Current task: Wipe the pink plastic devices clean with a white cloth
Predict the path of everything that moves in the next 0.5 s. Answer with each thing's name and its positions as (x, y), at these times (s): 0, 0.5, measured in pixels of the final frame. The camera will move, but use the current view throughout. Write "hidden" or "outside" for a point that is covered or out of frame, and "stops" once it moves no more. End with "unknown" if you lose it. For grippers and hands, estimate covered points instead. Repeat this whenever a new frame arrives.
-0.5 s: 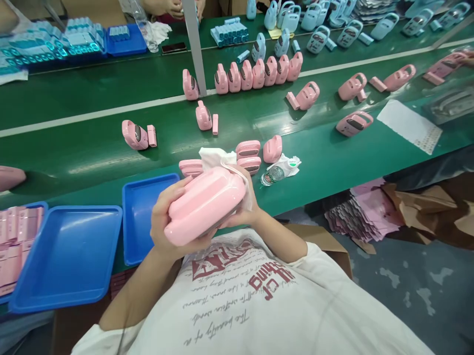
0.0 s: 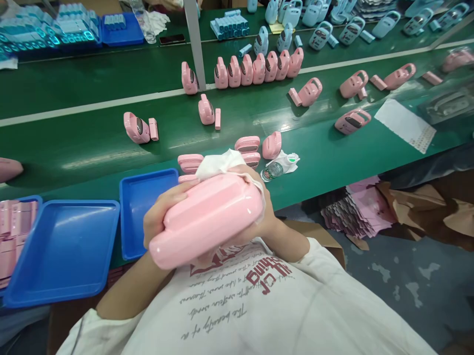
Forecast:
white wiping cloth: (226, 166) (219, 172)

